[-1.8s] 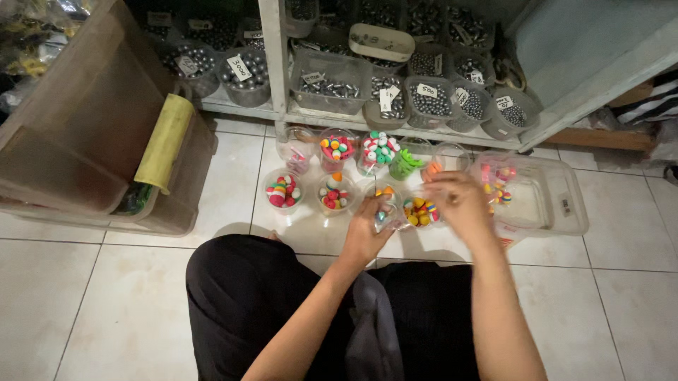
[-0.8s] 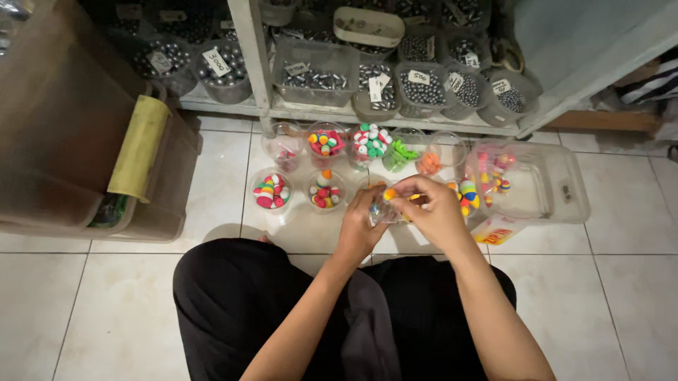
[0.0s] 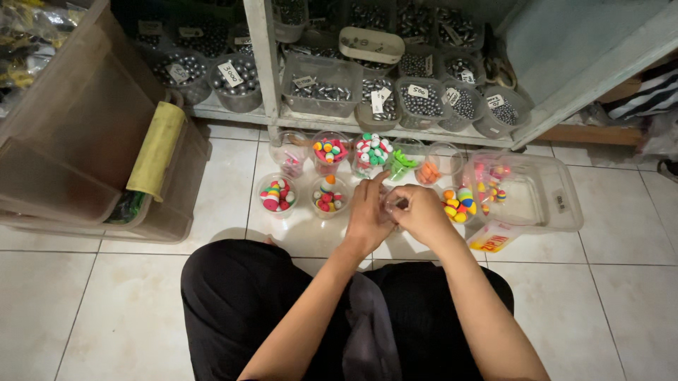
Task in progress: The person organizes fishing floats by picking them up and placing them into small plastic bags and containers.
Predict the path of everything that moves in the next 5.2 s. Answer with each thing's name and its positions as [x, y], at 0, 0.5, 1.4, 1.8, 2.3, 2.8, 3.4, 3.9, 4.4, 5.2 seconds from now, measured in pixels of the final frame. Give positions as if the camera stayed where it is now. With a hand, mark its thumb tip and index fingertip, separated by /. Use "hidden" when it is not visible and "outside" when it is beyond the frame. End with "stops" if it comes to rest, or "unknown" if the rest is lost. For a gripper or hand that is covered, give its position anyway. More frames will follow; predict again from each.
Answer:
small clear zip bag (first): [390, 203] [402, 197] [400, 190] [377, 195] [367, 198] [369, 197] [388, 208] [387, 209] [393, 220] [396, 219]
orange-tipped float with blue and green stripes: [387, 202] [396, 199] [395, 190] [371, 192] [360, 196] [362, 196] [383, 207] [378, 217] [394, 234] [394, 235]
yellow and red float with black band: [416, 213] [416, 213] [416, 213] [416, 213] [407, 205] [409, 205] [412, 187] [395, 210] [405, 220] [412, 223]
left hand: [394, 222]/[387, 173] [397, 209]/[404, 196] [402, 199]/[404, 191] [380, 201]/[382, 189] [371, 203]/[371, 191] [374, 205]/[373, 190] [397, 216]/[395, 201] [399, 226]/[396, 220] [403, 222]/[403, 218] [404, 216]/[407, 211]
right hand: [389, 213]/[385, 208] [414, 194]/[410, 189] [408, 187]/[406, 187] [420, 204]/[416, 200] [410, 218]/[411, 214] [413, 210]/[412, 207] [419, 185]/[421, 177] [408, 200]/[404, 191] [412, 210]/[407, 202] [405, 213]/[407, 202]

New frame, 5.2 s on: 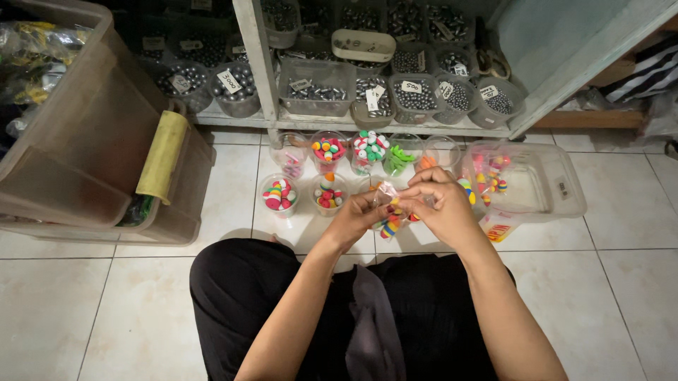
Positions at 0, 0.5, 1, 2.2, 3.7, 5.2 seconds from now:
small clear zip bag (first): [390, 212] [397, 209] [401, 210] [411, 215] [406, 208] [509, 184]
orange-tipped float with blue and green stripes: [389, 226] [399, 221] [405, 223] [419, 227] [411, 215] [517, 189]
yellow and red float with black band: [395, 210] [404, 203] [402, 203] [405, 220] [395, 212] [510, 189]
left hand: [397, 208]/[400, 203] [398, 222]/[403, 208] [398, 218]/[409, 204] [412, 213]/[420, 216] [402, 188]/[400, 184] [376, 171]/[379, 161]
right hand: [398, 205]/[400, 195] [410, 202]/[411, 186] [412, 202]/[410, 194] [407, 213]/[405, 209] [419, 198]/[420, 171] [527, 182]/[521, 183]

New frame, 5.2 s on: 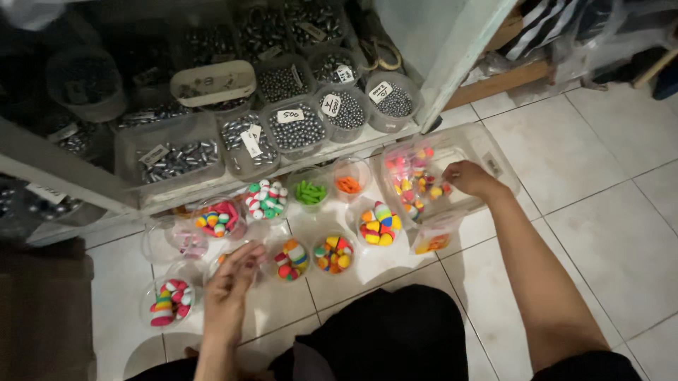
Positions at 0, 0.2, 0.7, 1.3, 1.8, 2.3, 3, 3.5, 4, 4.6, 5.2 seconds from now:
small clear zip bag (second): hidden hidden hidden hidden hidden [445, 249] [438, 247] [505, 230] [345, 294] [230, 348] [256, 305]
pack of zip bags with yellow and red label: [434, 236] [434, 236] [434, 236] [434, 236] [437, 244] [436, 248] [433, 244] [438, 234] [427, 249] stops
left hand: [251, 264]/[256, 245] [232, 251]/[236, 233] [234, 247]/[237, 231] [394, 254]/[399, 240] [443, 257]/[437, 225] [431, 245]/[432, 245] [428, 245]/[428, 244] [440, 242]/[425, 221] [346, 296]/[343, 288] [224, 352]/[229, 347] [252, 319]/[243, 316]
right hand: [449, 180]/[444, 182] [440, 177]/[437, 179] [452, 176]/[447, 176] [445, 238]/[449, 232] [448, 254]/[447, 245] [455, 249]/[448, 248] [448, 245]/[446, 243] [505, 230]/[503, 221] [349, 297]/[344, 290] [236, 348]/[236, 346] [267, 296]/[264, 294]

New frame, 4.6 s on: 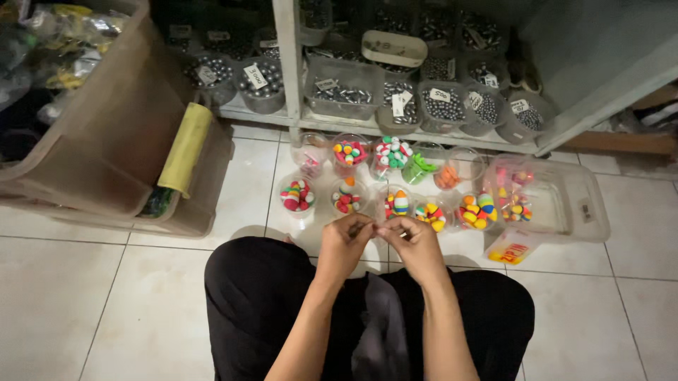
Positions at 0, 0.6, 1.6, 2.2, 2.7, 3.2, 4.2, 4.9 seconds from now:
small clear zip bag (second): [376, 226] [409, 203] [395, 204] [381, 186] [358, 198] [356, 200] [366, 207] [358, 201]
large white striped float with orange tip: [400, 203] [400, 203] [400, 203] [400, 203] [400, 203] [406, 201] [367, 209] [359, 198]
left hand: [373, 227]/[379, 224] [401, 213]/[397, 207] [394, 215]/[393, 188] [399, 196]/[387, 163] [377, 208]/[361, 186] [374, 209]/[359, 184] [375, 218]/[371, 191] [352, 199]/[353, 196]
right hand: [378, 229]/[378, 228] [419, 200]/[420, 197] [392, 208]/[393, 203] [388, 215]/[374, 173] [406, 199]/[397, 193] [412, 198]/[405, 192] [370, 214]/[366, 202] [364, 215]/[371, 208]

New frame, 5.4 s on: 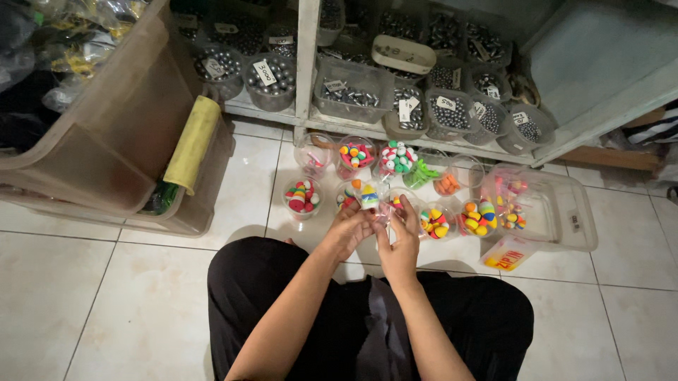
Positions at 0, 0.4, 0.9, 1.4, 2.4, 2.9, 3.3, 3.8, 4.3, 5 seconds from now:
small clear zip bag (second): [372, 204] [367, 216] [358, 210] [354, 201] [356, 204] [358, 204] [362, 207] stops
large white striped float with orange tip: [369, 197] [363, 213] [354, 208] [345, 199] [349, 200] [352, 201] stops
small yellow, pink and blue float: [397, 202] [397, 202] [397, 202] [396, 208] [384, 207] [381, 211] [379, 207] [367, 200] [367, 198] [363, 193]
left hand: [376, 210]/[371, 203] [373, 206]/[368, 203] [359, 198]/[357, 200] [348, 189]/[353, 191] [355, 192]/[350, 194] [360, 193]/[356, 197] [370, 202]/[367, 201] [375, 205]/[368, 201] [377, 208]/[371, 202] [379, 210]/[374, 204]
right hand: [376, 225]/[383, 204] [382, 227]/[381, 218] [378, 231]/[379, 214] [409, 225]/[394, 221] [389, 215]/[393, 211] [386, 219]/[389, 213] [383, 215]/[390, 213] [378, 210]/[379, 210] [381, 216]/[376, 208] [381, 226]/[376, 200]

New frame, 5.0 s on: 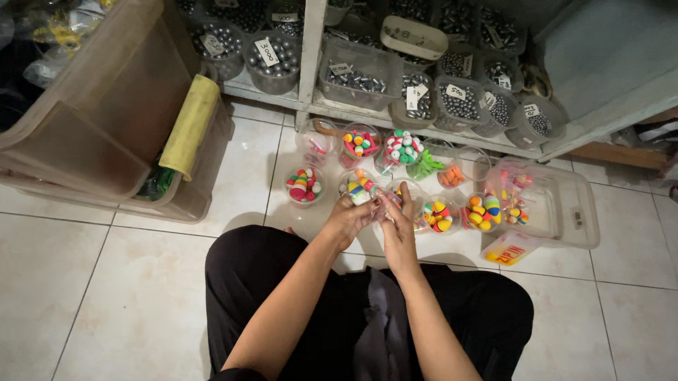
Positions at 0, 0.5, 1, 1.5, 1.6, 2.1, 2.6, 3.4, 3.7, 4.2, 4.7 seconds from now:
small clear zip bag (second): [370, 197] [401, 191] [440, 199] [439, 198] [440, 203] [451, 206] [475, 201] [520, 217] [523, 224] stops
large white striped float with orange tip: [359, 194] [396, 191] [443, 205] [444, 204] [444, 208] [455, 210] [483, 204] [527, 220] stops
small yellow, pink and blue float: [367, 184] [389, 178] hidden hidden hidden hidden hidden hidden hidden hidden hidden
left hand: [382, 202]/[377, 196] [375, 184]/[357, 167] [428, 183]/[428, 176] [425, 181]/[429, 179] [428, 184]/[432, 182] [439, 191]/[440, 189] [462, 186]/[464, 184] [407, 153]/[408, 140] [415, 163]/[419, 150] [544, 229]/[548, 226] [530, 247]/[527, 247]
right hand: [384, 219]/[380, 192] [424, 196]/[416, 191] [461, 182]/[461, 173] [458, 190]/[459, 183] [453, 196]/[455, 182] [456, 190]/[456, 190] [489, 188]/[490, 190] [538, 221]/[533, 219] [560, 209]/[558, 200] [549, 249]/[548, 246] [558, 260]/[548, 257]

